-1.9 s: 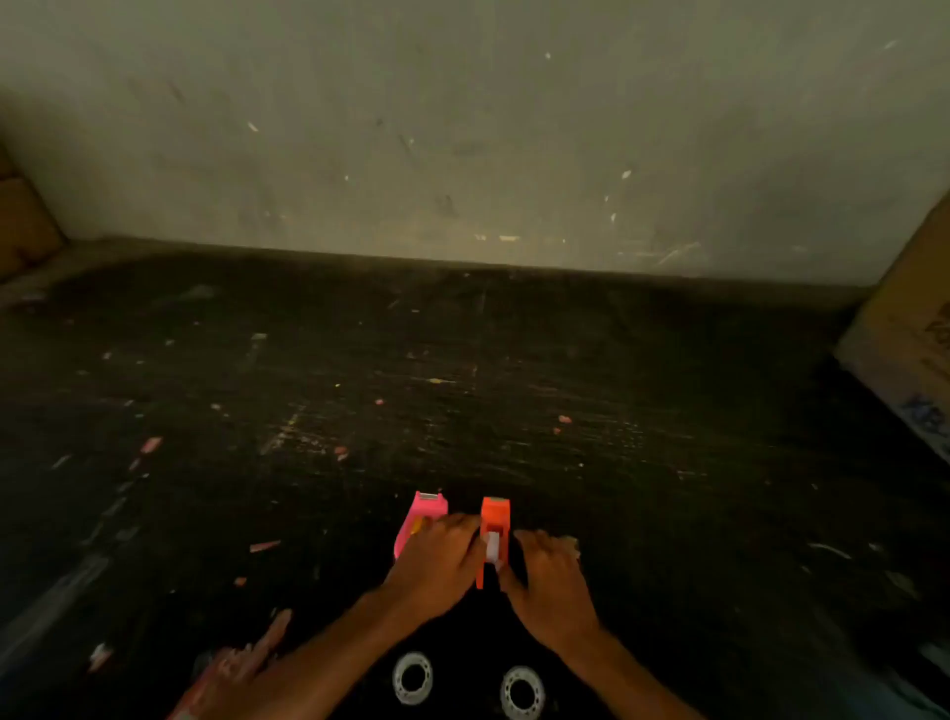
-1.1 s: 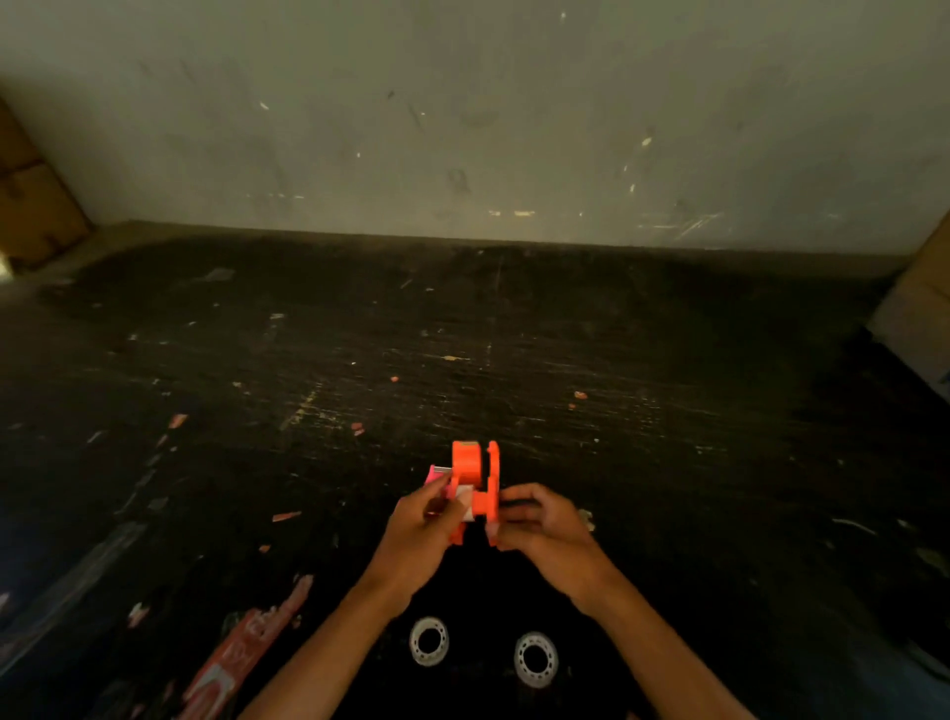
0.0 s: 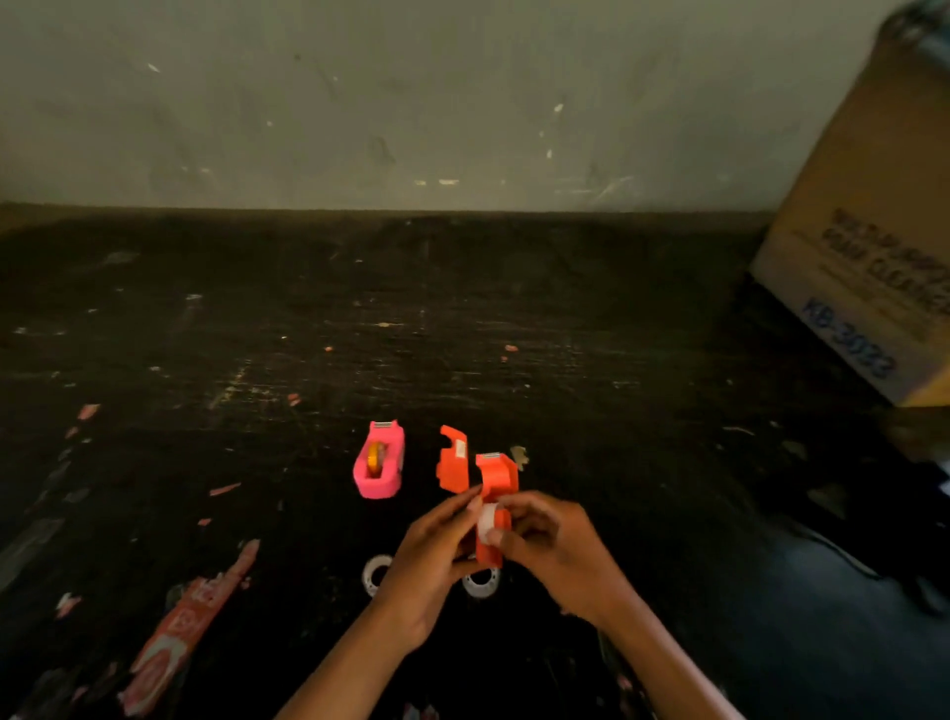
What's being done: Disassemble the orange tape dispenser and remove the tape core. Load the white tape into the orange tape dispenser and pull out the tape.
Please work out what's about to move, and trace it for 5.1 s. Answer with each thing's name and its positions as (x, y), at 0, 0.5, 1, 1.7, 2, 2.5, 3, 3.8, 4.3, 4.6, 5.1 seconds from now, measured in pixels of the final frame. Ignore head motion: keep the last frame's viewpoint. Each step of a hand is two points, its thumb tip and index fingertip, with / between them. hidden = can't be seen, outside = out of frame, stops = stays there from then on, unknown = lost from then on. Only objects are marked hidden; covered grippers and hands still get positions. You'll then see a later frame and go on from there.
orange tape dispenser body: (494, 503) (432, 516) (401, 541) (409, 520) (380, 510) (379, 501) (419, 517) (424, 518) (435, 475) (431, 471) (418, 485)
orange dispenser side cover: (453, 460) (453, 460) (453, 460) (453, 460) (451, 463) (424, 468) (446, 515) (445, 519) (455, 480) (450, 474) (438, 497)
white empty tape core: (488, 521) (532, 583) (529, 583) stops
white tape roll: (481, 580) (481, 580) (467, 561) (412, 536) (385, 520) (384, 512) (419, 536) (425, 539) (436, 494) (431, 490) (424, 508)
left hand: (483, 504)/(493, 490) (423, 514)/(432, 503) (394, 541)/(403, 528) (397, 527)/(408, 510) (364, 516)/(378, 501) (367, 507)/(381, 493) (404, 526)/(421, 507) (412, 528)/(427, 508) (418, 476)/(441, 459) (415, 466)/(449, 454) (424, 484)/(447, 460)
right hand: (488, 532)/(484, 509) (523, 595)/(519, 572) (460, 579)/(455, 521) (423, 526)/(416, 500) (446, 465)/(451, 457) (429, 490)/(421, 454) (452, 552)/(444, 498) (443, 554)/(429, 513) (451, 514)/(446, 466) (460, 463)/(444, 441) (435, 459)/(424, 454)

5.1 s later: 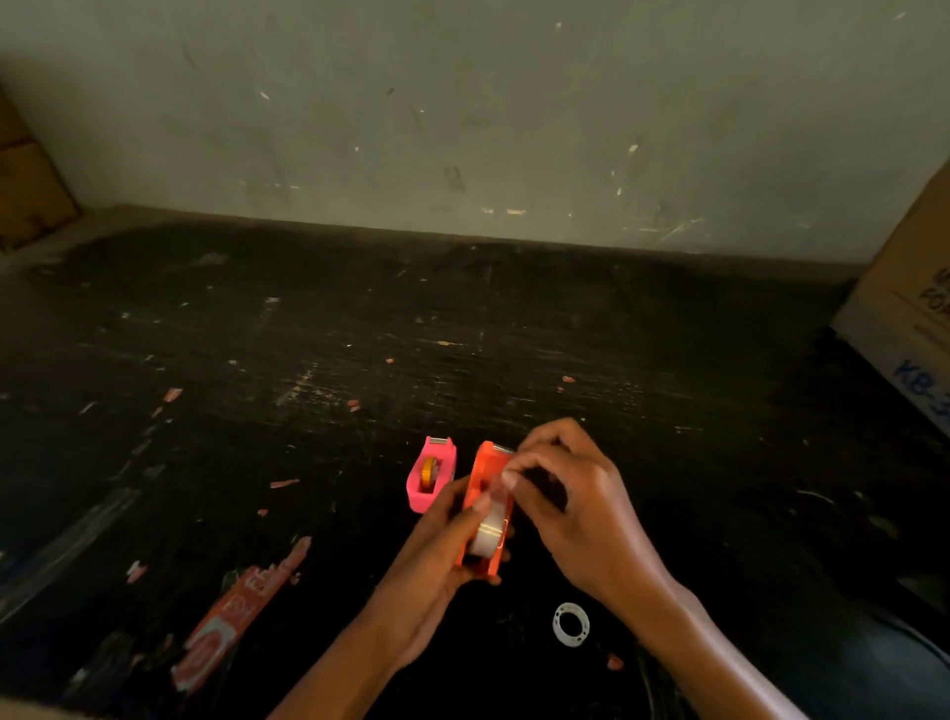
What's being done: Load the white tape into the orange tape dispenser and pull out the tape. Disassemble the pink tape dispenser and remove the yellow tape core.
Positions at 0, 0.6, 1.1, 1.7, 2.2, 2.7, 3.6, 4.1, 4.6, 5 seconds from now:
orange tape dispenser body: (485, 505) (491, 510) (489, 513) (491, 513) (496, 491) (511, 475) stops
orange dispenser side cover: (503, 520) (507, 518) (503, 524) (505, 523) (507, 498) (520, 485) stops
white tape roll: (488, 528) (482, 535) (481, 541) (483, 539) (487, 503) (509, 485) stops
yellow tape core: (429, 474) (429, 474) (429, 474) (429, 474) (429, 474) (429, 474) (429, 474) (428, 468) (428, 461) (428, 454)
left hand: (493, 504)/(512, 483) (500, 518)/(499, 472) (498, 518)/(501, 481) (498, 522)/(501, 480) (493, 480)/(484, 456) (515, 467)/(516, 460) (492, 478)/(494, 462) (443, 497)/(441, 472) (440, 488)/(436, 464) (417, 477)/(418, 451)
right hand: (504, 480)/(494, 474) (513, 438)/(500, 443) (517, 451)/(502, 448) (511, 455)/(502, 461) (532, 466)/(523, 450) (512, 487)/(506, 450) (527, 478)/(524, 451) (438, 457)/(433, 462) (431, 450)/(438, 458) (432, 449)/(431, 457)

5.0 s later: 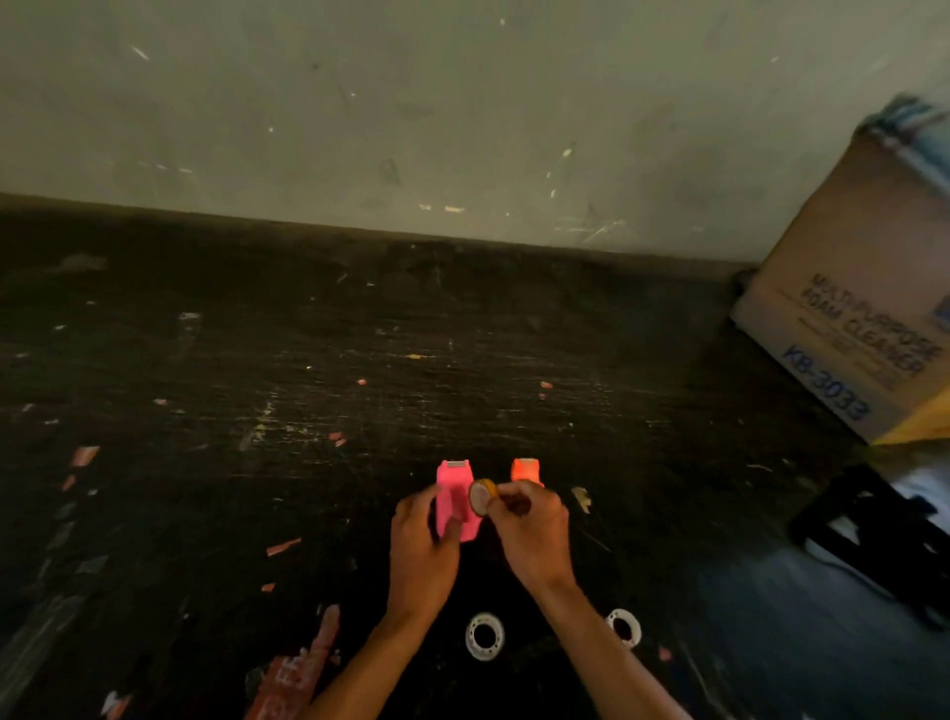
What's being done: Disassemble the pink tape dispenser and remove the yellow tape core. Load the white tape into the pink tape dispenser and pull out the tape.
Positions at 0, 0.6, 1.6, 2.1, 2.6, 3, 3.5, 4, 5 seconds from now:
white tape roll: (484, 637) (484, 637) (460, 601) (461, 590) (461, 551) (459, 552) (458, 554) (461, 492) (461, 500)
yellow tape core: (482, 496) (528, 599) hidden hidden (532, 649) stops
small gray tape spindle: (479, 497) (484, 612) (435, 613) (446, 599) (446, 554) (444, 559) (446, 556) hidden hidden
left hand: (459, 518)/(449, 489) (479, 598)/(490, 594) (430, 619)/(435, 589) (445, 608)/(450, 578) (454, 557)/(457, 520) (444, 563)/(453, 537) (448, 562)/(463, 540) (459, 522)/(456, 483) (470, 525)/(457, 491)
right hand: (480, 489)/(479, 497) (533, 618)/(528, 605) (465, 640)/(458, 578) (466, 626)/(459, 568) (463, 576)/(457, 529) (463, 580)/(453, 527) (462, 578)/(450, 535) (458, 502)/(453, 473) (461, 483)/(454, 481)

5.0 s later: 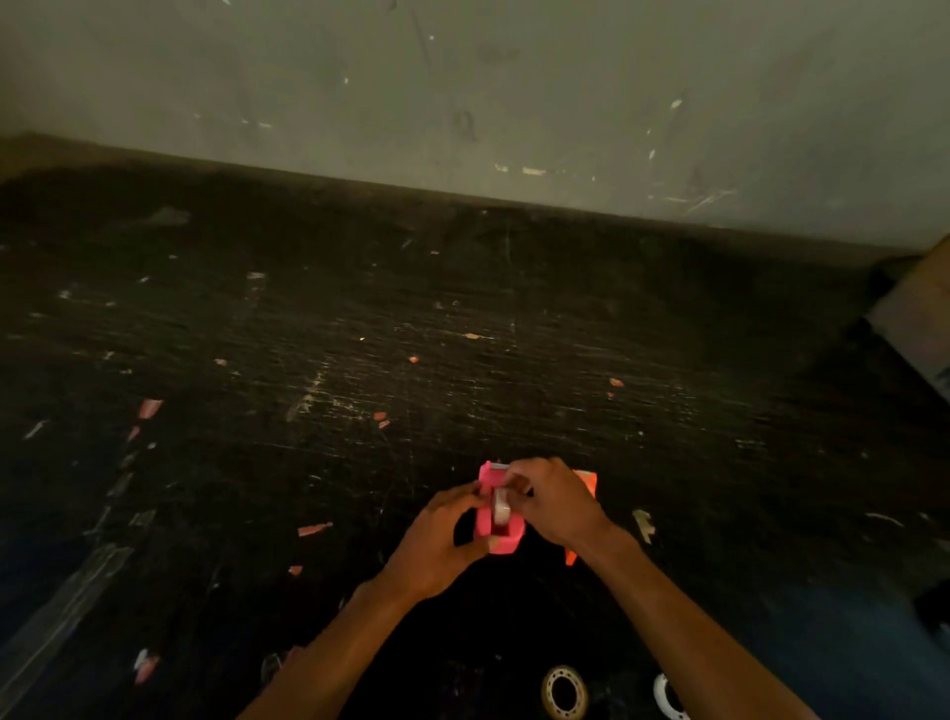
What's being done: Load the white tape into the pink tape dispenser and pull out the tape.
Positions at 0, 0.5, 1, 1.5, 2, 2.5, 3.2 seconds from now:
white empty tape core: (671, 696) (671, 696) (671, 696) (671, 696) (671, 696) (671, 696) (601, 665)
yellow tape core: (564, 693) (564, 693) (564, 693) (564, 693) (564, 693) (564, 693) (505, 644)
left hand: (508, 541)/(498, 498) (498, 538)/(508, 486) (495, 535)/(505, 485) (490, 536)/(504, 486) (493, 536)/(504, 486) (513, 561)/(501, 483) (517, 681)/(536, 616)
right hand: (503, 491)/(495, 486) (508, 473)/(498, 469) (503, 454)/(495, 461) (504, 460)/(497, 461) (503, 462)/(496, 459) (577, 480)/(558, 468) (592, 692)/(591, 647)

